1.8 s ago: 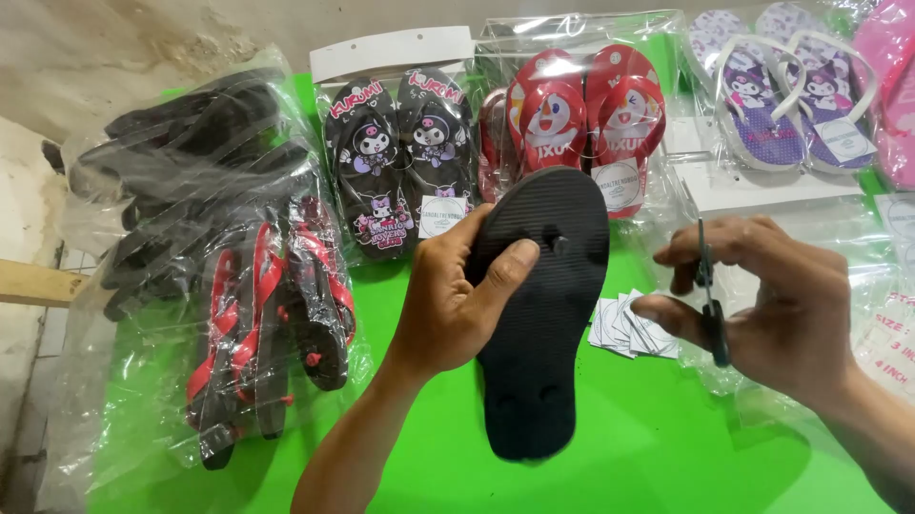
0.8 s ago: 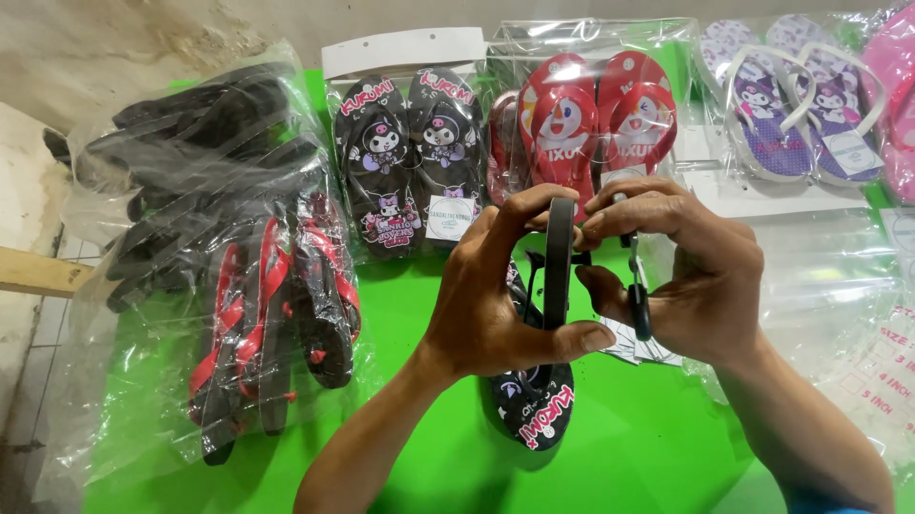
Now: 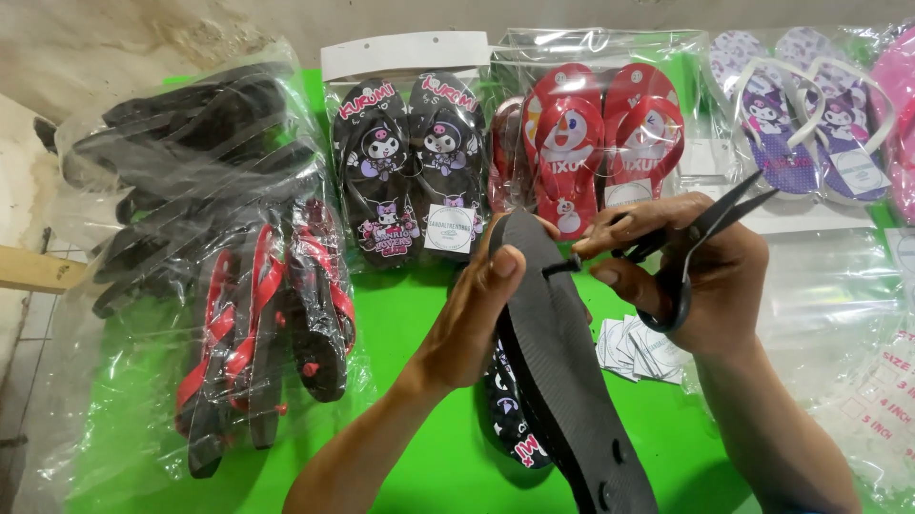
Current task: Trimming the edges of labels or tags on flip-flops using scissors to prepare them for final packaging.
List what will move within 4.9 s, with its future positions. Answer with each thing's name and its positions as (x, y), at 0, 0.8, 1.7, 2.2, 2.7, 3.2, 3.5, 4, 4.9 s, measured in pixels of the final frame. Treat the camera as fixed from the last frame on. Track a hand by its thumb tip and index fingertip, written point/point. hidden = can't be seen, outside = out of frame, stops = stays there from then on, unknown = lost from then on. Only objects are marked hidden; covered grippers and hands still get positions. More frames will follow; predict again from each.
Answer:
black flip-flop: (562, 364) (571, 351) (524, 402) (516, 399) (519, 397) (524, 396) stops
black-handled scissors: (686, 250) (603, 272) (550, 295) (567, 306) (559, 316) (563, 320) (561, 319) (564, 316) (567, 326)
left hand: (511, 249)/(517, 281) (510, 292)/(505, 211) (507, 300)/(510, 278) (504, 295)/(513, 293) (499, 296)/(507, 303) (500, 293)/(509, 303) (500, 292)/(508, 303) (504, 307)/(510, 297) (510, 309)/(513, 293)
right hand: (592, 269)/(601, 244) (550, 279)/(571, 245) (519, 303)/(529, 289) (546, 323)/(549, 283) (546, 320)/(560, 292) (551, 326)/(572, 301) (549, 316)/(575, 306) (552, 325)/(570, 300) (572, 349)/(571, 327)

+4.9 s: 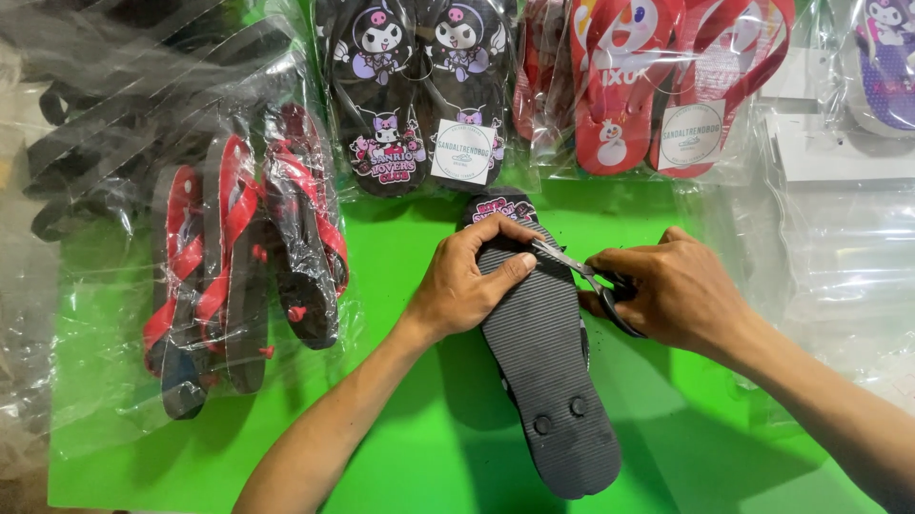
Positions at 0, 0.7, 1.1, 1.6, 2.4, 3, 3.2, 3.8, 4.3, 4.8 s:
black-handled scissors: (593, 278) (605, 283) (598, 270) (588, 268) (592, 269) (592, 272) (592, 272) (624, 289) (616, 297) (617, 289)
right hand: (596, 304)/(599, 279) (598, 283)/(611, 272) (588, 278)/(613, 242) (584, 261)/(610, 252) (593, 263)/(614, 259) (585, 267)/(612, 260) (586, 268)/(612, 261) (597, 318)/(607, 297) (587, 338)/(607, 336) (595, 324)/(611, 331)

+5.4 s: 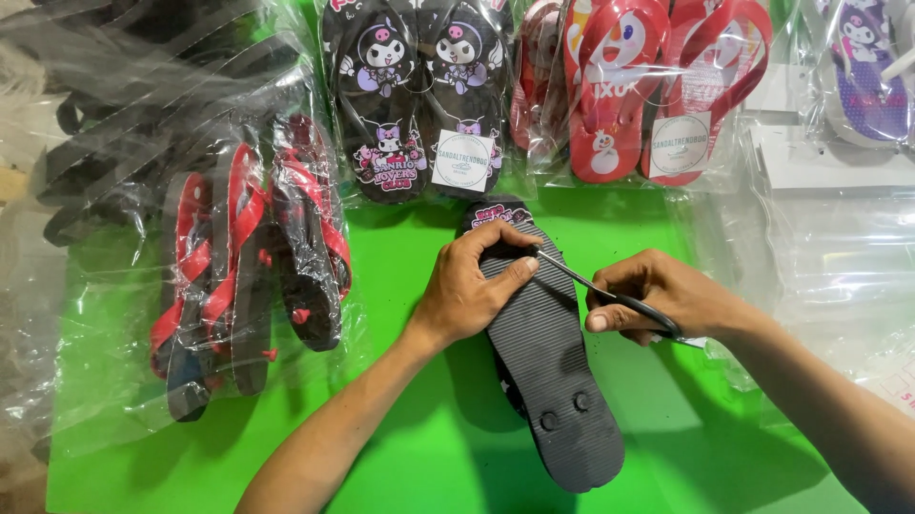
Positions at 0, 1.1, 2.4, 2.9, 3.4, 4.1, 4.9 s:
black flip-flop: (548, 356) (550, 352) (569, 347) (572, 333) (550, 312) (524, 289) (538, 285)
black-handled scissors: (608, 296) (622, 277) (645, 318) (716, 367) (715, 314) (680, 302) (678, 292)
left hand: (536, 262)/(534, 246) (536, 271)/(535, 257) (576, 334)/(575, 283) (586, 334)/(598, 295) (581, 234)/(687, 236) (591, 233)/(650, 234) (535, 225)/(623, 206)
right hand: (587, 331)/(600, 332) (603, 313)/(615, 267) (633, 333)/(643, 296) (670, 382)/(717, 342) (738, 340)/(719, 293) (686, 330)/(698, 291) (662, 317)/(687, 285)

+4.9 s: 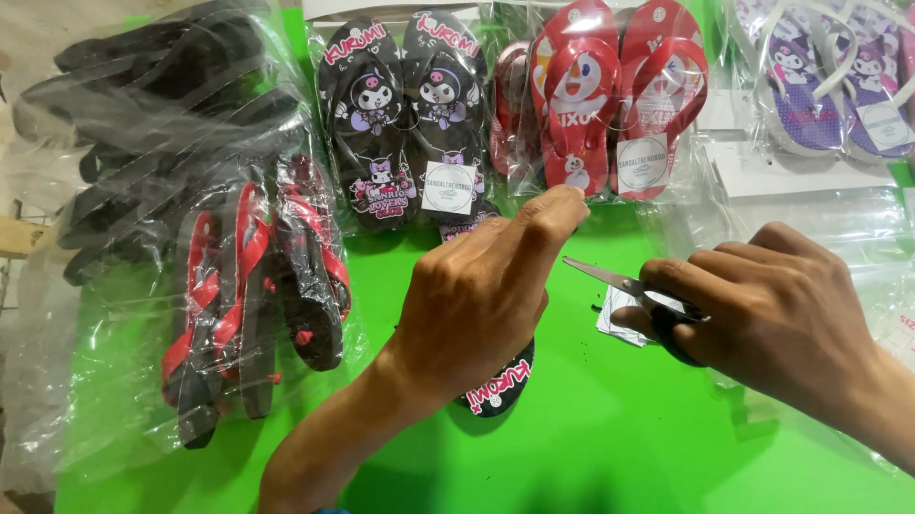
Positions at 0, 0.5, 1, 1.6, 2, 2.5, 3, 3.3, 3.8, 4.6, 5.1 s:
black flip-flop: (509, 288) (516, 285) (521, 266) (520, 233) (515, 237) (513, 262) (529, 285) (525, 286) (525, 291) (525, 293) (522, 300)
black-handled scissors: (643, 293) (628, 280) (629, 281) (591, 249) (604, 269) (591, 295) (631, 254) (625, 262) (627, 265) stops
left hand: (504, 237)/(572, 214) (531, 307)/(548, 220) (529, 280)/(545, 191) (528, 252)/(525, 178) (539, 231)/(508, 184) (557, 257)/(513, 192) (561, 275)/(527, 196) (562, 279)/(533, 197) (562, 276)/(534, 199) (562, 281)/(533, 203) (565, 286)/(542, 209)
right hand: (631, 316)/(650, 285) (611, 289)/(626, 244) (565, 298)/(588, 246) (547, 252)/(570, 216) (542, 250)/(581, 227) (566, 262)/(569, 253) (603, 269)/(637, 220) (599, 286)/(630, 233) (653, 236)/(644, 236) (605, 290)/(641, 250) (609, 277)/(649, 253)

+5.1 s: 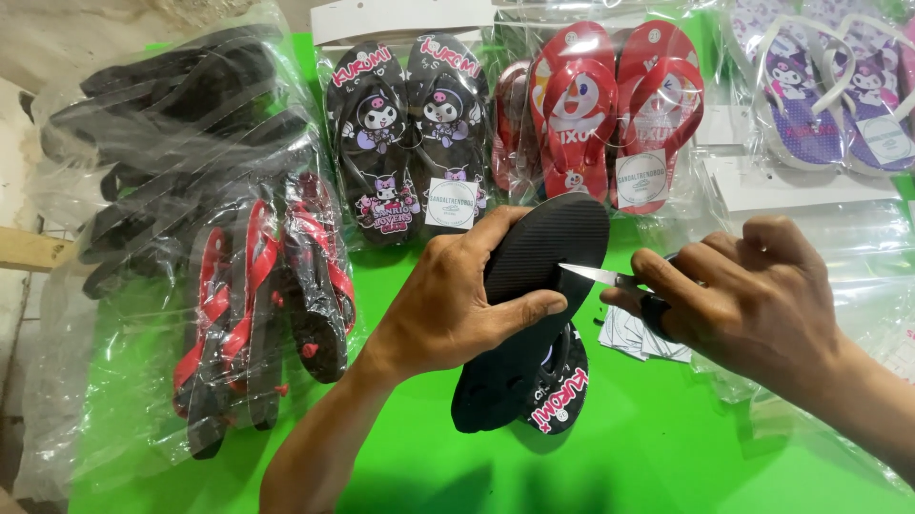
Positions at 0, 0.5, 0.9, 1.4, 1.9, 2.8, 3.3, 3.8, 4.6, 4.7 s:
black flip-flop: (523, 313) (515, 282) (498, 236) (488, 247) (536, 305) (563, 316) (561, 316) (559, 320) stops
black-handled scissors: (629, 286) (676, 286) (630, 305) (606, 348) (658, 289) (627, 277) (631, 278) (629, 282) (635, 288) (636, 284)
left hand: (565, 299)/(543, 225) (523, 235)/(507, 179) (458, 174)/(451, 148) (451, 190)/(435, 202) (529, 229)/(501, 231) (562, 258)/(538, 201) (563, 265)/(545, 205) (564, 266)/(547, 207) (568, 271)/(556, 211) (569, 273)/(557, 212)
right hand: (610, 291)/(649, 266) (619, 317)/(631, 253) (594, 347)/(587, 312) (563, 362)/(570, 326) (608, 307)/(630, 264) (605, 284)/(620, 270) (609, 293)/(626, 265) (604, 284)/(625, 278) (612, 297)/(632, 280) (611, 294)/(636, 278)

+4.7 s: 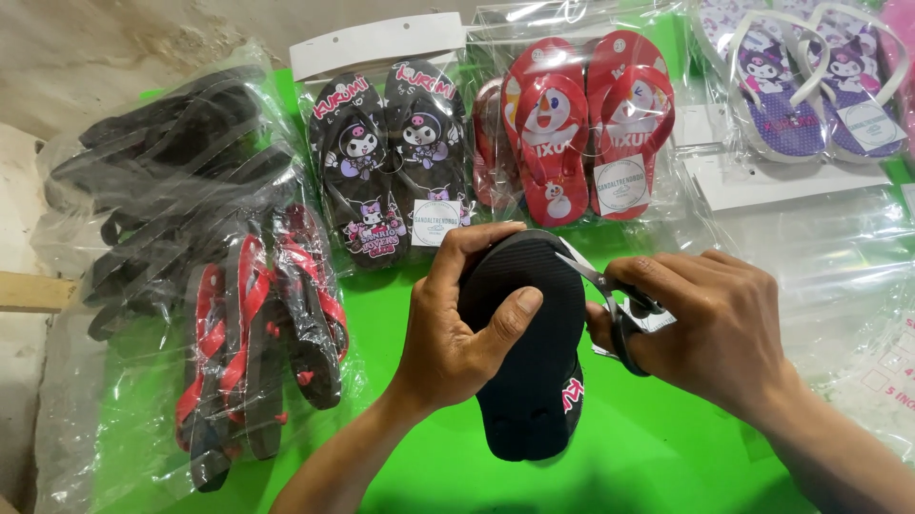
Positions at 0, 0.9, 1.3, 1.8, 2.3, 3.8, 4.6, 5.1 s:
black flip-flop: (525, 343) (515, 347) (515, 347) (514, 348) (509, 350) (497, 362) (485, 375) (479, 380)
black-handled scissors: (610, 294) (623, 289) (617, 297) (614, 297) (618, 295) (629, 304) (627, 312) (628, 314)
left hand: (530, 293)/(518, 233) (531, 299)/(522, 239) (533, 302)/(524, 239) (531, 300)/(523, 241) (533, 305)/(528, 245) (538, 328)/(543, 267) (535, 340)/(547, 285) (530, 342)/(545, 287)
right hand: (587, 305)/(609, 288) (588, 312)/(605, 271) (579, 347)/(610, 289) (579, 311)/(621, 297) (583, 322)/(625, 295) (597, 345)/(629, 298) (602, 371)/(627, 307) (606, 362)/(631, 313)

